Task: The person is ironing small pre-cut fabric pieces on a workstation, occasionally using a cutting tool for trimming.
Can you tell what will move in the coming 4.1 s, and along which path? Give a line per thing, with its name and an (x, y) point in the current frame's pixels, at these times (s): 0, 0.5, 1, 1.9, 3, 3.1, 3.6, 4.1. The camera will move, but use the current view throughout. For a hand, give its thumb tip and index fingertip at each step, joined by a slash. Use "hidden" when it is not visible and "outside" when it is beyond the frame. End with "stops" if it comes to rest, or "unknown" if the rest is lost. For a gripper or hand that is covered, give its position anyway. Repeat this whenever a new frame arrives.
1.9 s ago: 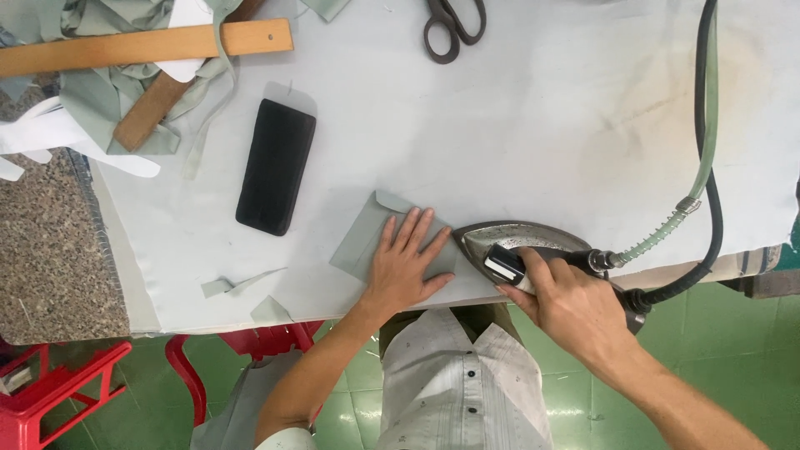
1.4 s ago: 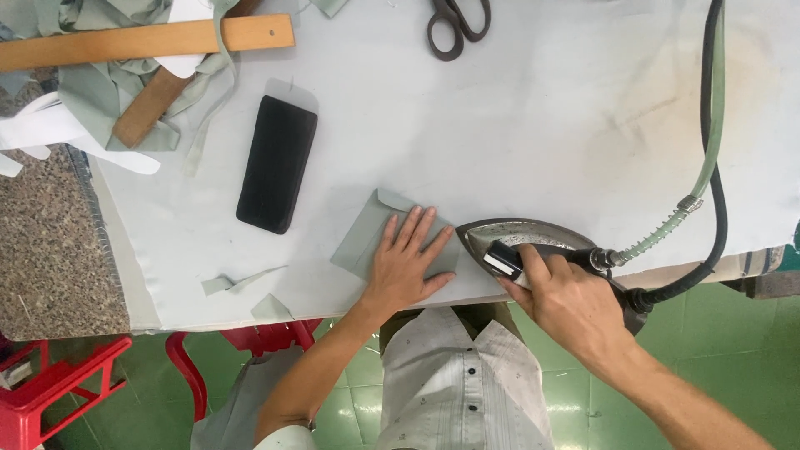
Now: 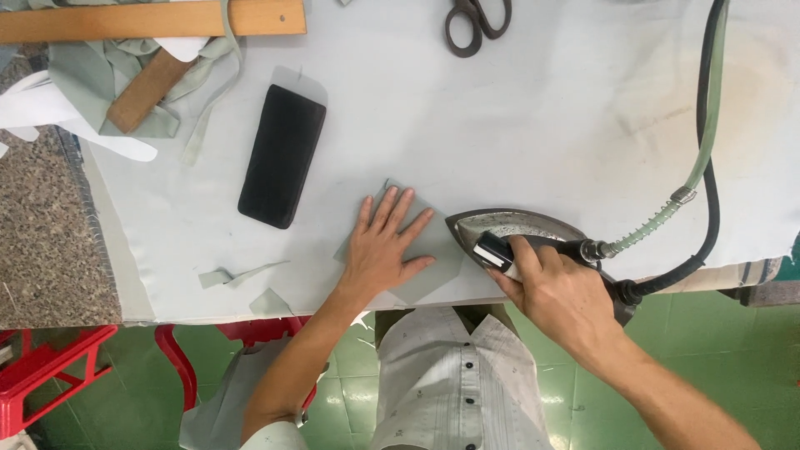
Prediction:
steam iron: (531, 252) (514, 239) (514, 239) (514, 237) (492, 225) (491, 226) (474, 215) (469, 211)
left hand: (437, 258)/(435, 211) (430, 250)/(423, 202) (420, 247)/(407, 195) (422, 248)/(414, 196) (411, 240)/(398, 189) (412, 238)/(398, 188) (411, 235)/(392, 184) (411, 234)/(390, 183)
right hand: (497, 271)/(516, 238) (481, 258)/(498, 225) (480, 260)/(498, 227) (478, 259)/(498, 225) (461, 247)/(478, 213) (460, 248)/(478, 216) (440, 231)/(462, 199) (434, 227)/(456, 195)

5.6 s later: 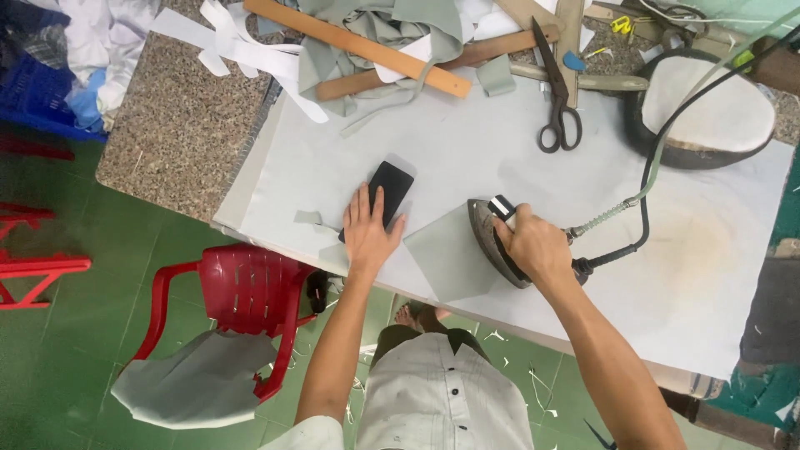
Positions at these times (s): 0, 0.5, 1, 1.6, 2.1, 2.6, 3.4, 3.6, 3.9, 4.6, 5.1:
steam iron: (512, 241) (511, 249) (512, 249) (512, 249) (512, 247) (512, 246) (516, 247) (517, 245) (515, 239) (532, 258) (604, 248)
black rectangular block: (379, 200) (378, 201) (378, 203) (377, 202) (378, 202) (378, 202) (404, 177) (406, 176) (405, 171) (444, 187) (485, 232)
left hand: (404, 215)/(381, 188) (400, 217)/(380, 189) (399, 217)/(380, 190) (398, 217)/(380, 191) (400, 217)/(380, 191) (400, 216)/(381, 190) (423, 192)/(420, 164) (428, 191)/(424, 161) (421, 189)/(428, 159) (437, 211)/(476, 187) (468, 247)/(511, 234)
right hand: (495, 222)/(521, 226) (497, 232)/(525, 231) (510, 237)/(527, 227) (511, 239)/(528, 228) (511, 239)/(526, 227) (510, 239)/(526, 227) (501, 236)/(518, 220) (506, 234)/(517, 217) (503, 229)/(520, 226) (515, 254)/(533, 250) (595, 251)/(628, 230)

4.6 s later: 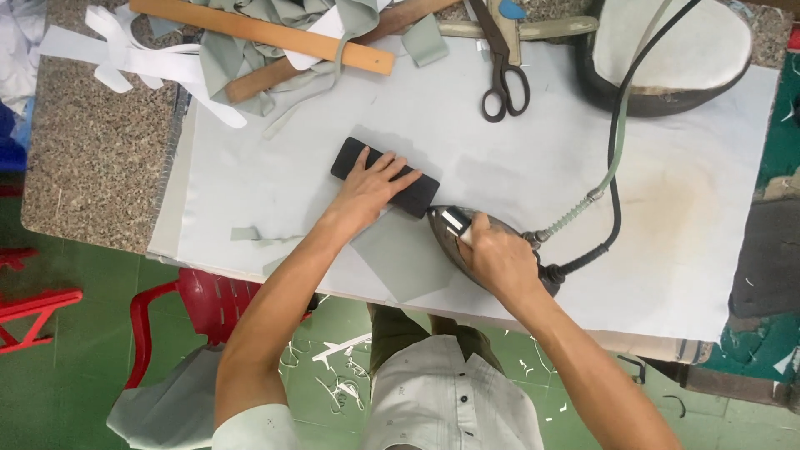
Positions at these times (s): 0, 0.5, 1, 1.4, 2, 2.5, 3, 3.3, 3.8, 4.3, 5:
steam iron: (481, 246) (556, 226) (553, 226) (549, 229) (548, 226) (516, 257) (491, 242) (487, 236) (479, 219) (470, 207) (472, 209)
black rectangular block: (385, 177) (437, 219) (437, 219) (417, 196) (350, 117) (350, 117) (350, 117) (350, 117) (350, 117) (350, 117) (355, 127)
grey-green fabric pocket piece: (402, 252) (402, 252) (402, 252) (402, 252) (420, 250) (416, 249) (413, 248) (411, 247) (410, 247) (415, 246) (408, 247)
left hand: (379, 205)/(417, 173) (419, 239)/(463, 219) (418, 237)/(465, 220) (400, 216)/(444, 196) (422, 242)/(419, 214) (427, 248)/(425, 210) (425, 243)/(426, 207) (424, 244)/(425, 207) (425, 243)/(420, 204) (424, 241)/(414, 202) (358, 160)/(392, 124)
right hand: (462, 244)/(481, 236) (547, 230)/(581, 201) (540, 211)/(579, 190) (543, 213)/(572, 208) (540, 211)/(572, 204) (499, 266)/(523, 246) (469, 253)/(487, 232) (461, 248)/(481, 228) (451, 228)/(473, 208) (442, 211)/(465, 198) (438, 207)/(466, 206)

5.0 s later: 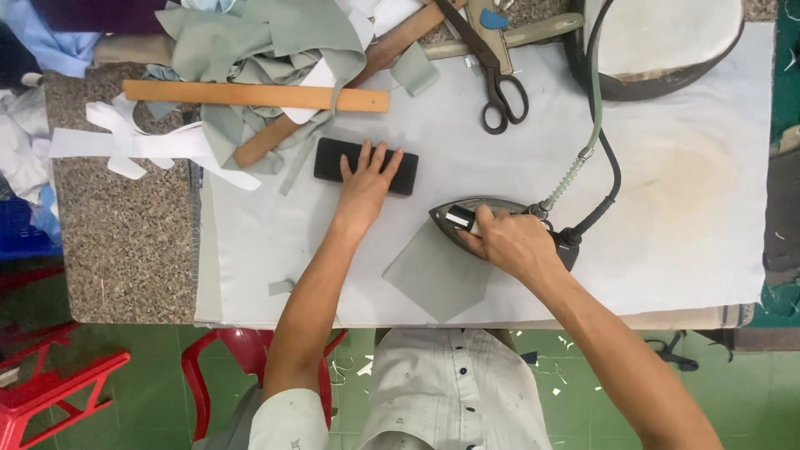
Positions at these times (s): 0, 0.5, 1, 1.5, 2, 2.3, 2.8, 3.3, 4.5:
steam iron: (498, 230) (528, 248) (616, 261) (617, 262) (612, 252) (612, 250) (606, 247) (615, 249) (615, 249)
black rectangular block: (365, 166) (416, 198) (485, 251) (359, 166) (355, 161) stops
grey-green fabric pocket piece: (440, 269) (440, 269) (440, 269) (440, 269) (455, 280) (505, 290) (469, 243) (458, 253) (458, 253)
large dark tailor's scissors: (489, 67) (489, 67) (489, 67) (489, 67) (489, 67) (489, 67) (489, 67) (492, 67) (527, 315)
left hand: (374, 196)/(400, 155) (418, 229)/(453, 194) (482, 282)/(524, 259) (413, 194)/(412, 179) (453, 249)/(449, 240) (494, 256)/(490, 253) (448, 256)/(444, 254) (408, 230)/(379, 212) (437, 292)/(415, 261)
right hand: (465, 235)/(491, 228) (496, 258)/(518, 247) (608, 254)/(631, 252) (611, 252)/(632, 251) (603, 238)/(624, 236) (602, 236)/(624, 235) (595, 235)/(619, 231) (516, 132)/(514, 118) (532, 368)/(540, 346)

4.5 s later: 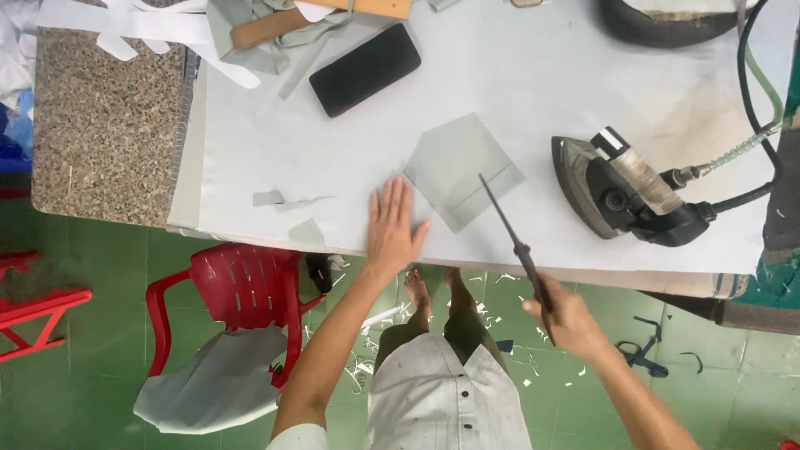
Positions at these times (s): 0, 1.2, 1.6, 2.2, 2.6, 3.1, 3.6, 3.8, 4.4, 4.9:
steam iron: (622, 188) (622, 188) (622, 188) (622, 188) (622, 188) (622, 188) (613, 184) (587, 197) (563, 189) (559, 188)
large dark tailor's scissors: (521, 252) (493, 277) (490, 267) (537, 210) (500, 82) (489, 60) stops
left hand: (431, 220)/(411, 185) (436, 237)/(419, 201) (435, 237)/(418, 201) (435, 234)/(419, 204) (426, 227)/(424, 204) (440, 237)/(442, 216) (431, 277)/(433, 248) (405, 191)/(385, 170) (381, 171)/(363, 150) (389, 95)/(364, 51)
right hand: (519, 306)/(530, 289) (496, 316)/(501, 316) (494, 305)/(499, 307) (529, 254)/(531, 247) (496, 133)/(521, 107) (540, 130)/(548, 108) (608, 179)/(635, 159) (580, 197)/(604, 174) (563, 205)/(588, 175) (559, 186)/(578, 154)

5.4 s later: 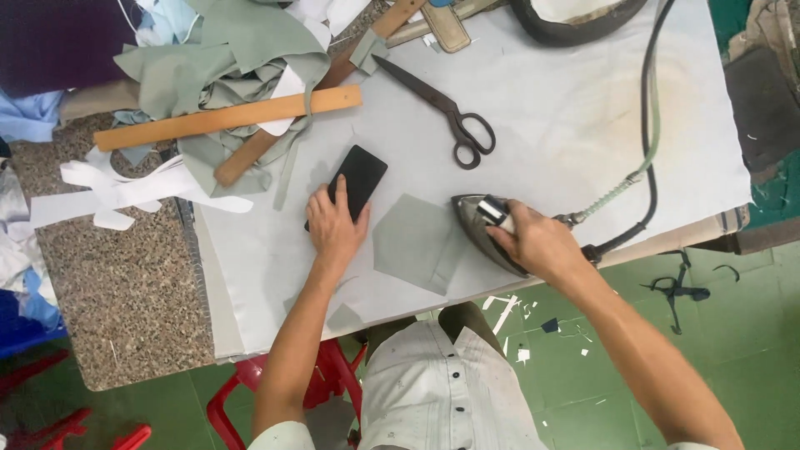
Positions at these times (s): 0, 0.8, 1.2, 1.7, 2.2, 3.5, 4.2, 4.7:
steam iron: (508, 233) (479, 232) (479, 229) (482, 207) (551, 185) (561, 182) (594, 153) (594, 153)
black rectangular block: (349, 189) (396, 288) (449, 286) (443, 276) (439, 210) (425, 119) stops
left hand: (368, 205)/(340, 177) (405, 311)/(414, 276) (450, 307)/(468, 280) (447, 297)/(463, 269) (442, 231)/(459, 205) (433, 141)/(443, 114) (445, 216)/(442, 190) (458, 226)/(451, 215)
right hand: (492, 233)/(509, 205) (453, 232)/(475, 224) (452, 234)/(477, 225) (452, 208)/(477, 192) (528, 168)/(557, 157) (559, 174)/(586, 154) (543, 188)/(550, 177) (470, 226)/(475, 210)

